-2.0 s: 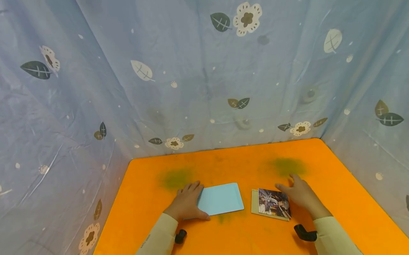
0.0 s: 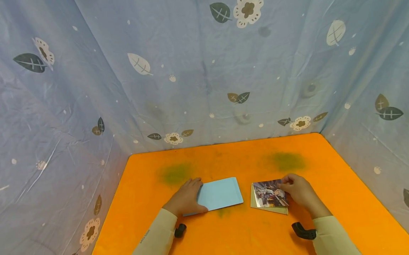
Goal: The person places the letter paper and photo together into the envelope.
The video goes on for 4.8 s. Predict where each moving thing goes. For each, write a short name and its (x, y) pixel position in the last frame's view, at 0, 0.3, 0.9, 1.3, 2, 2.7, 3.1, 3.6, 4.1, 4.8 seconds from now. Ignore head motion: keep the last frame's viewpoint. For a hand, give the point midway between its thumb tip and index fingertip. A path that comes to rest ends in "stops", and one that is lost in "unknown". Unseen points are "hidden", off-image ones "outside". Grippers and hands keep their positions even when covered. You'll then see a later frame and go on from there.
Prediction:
glossy color photo: (270, 193) (267, 189) (262, 185) (257, 187) (251, 190) (247, 192) (244, 192) (243, 192) stops
right hand: (281, 186) (279, 182) (275, 179) (270, 180) (265, 181) (260, 183) (257, 186) (256, 187) (253, 188) (249, 191)

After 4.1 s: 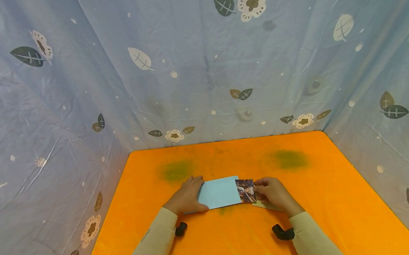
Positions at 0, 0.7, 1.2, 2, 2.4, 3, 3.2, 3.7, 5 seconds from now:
right hand: (255, 187) (251, 189) (248, 190) (243, 190) (240, 190) (239, 190) (238, 190) (239, 187) (256, 179)

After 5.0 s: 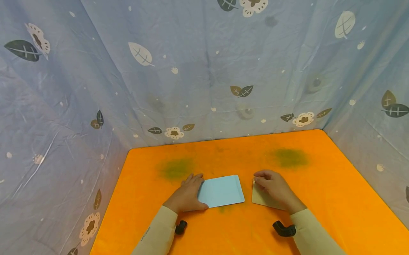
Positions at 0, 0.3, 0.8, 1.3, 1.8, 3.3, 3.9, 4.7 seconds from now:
folded tan letter paper: (265, 196) (265, 196) (265, 196) (276, 193) (276, 195) (271, 195) (272, 194) (272, 182)
right hand: (256, 178) (262, 177) (274, 176) (283, 176) (285, 177) (283, 190) (283, 188) (283, 180)

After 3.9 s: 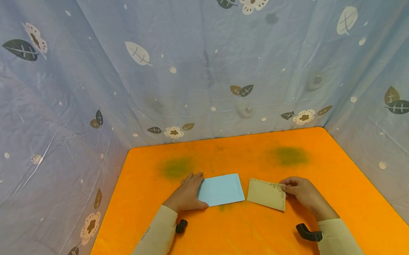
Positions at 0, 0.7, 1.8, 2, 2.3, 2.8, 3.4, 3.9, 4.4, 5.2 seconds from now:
folded tan letter paper: (267, 194) (265, 184) (257, 183) (256, 184) (257, 185) (253, 189) (251, 190) (250, 189) (249, 188) (247, 188)
right hand: (283, 187) (283, 178) (274, 178) (272, 179) (272, 180) (267, 184) (268, 186) (268, 189) (268, 187) (262, 184)

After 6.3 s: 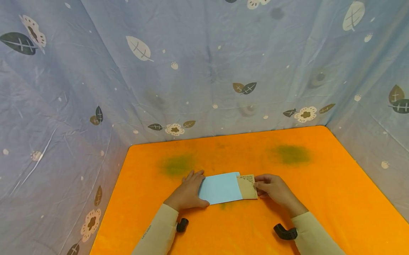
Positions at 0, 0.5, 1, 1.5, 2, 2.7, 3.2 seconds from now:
right hand: (256, 182) (253, 183) (252, 183) (249, 182) (247, 183) (243, 183) (242, 183)

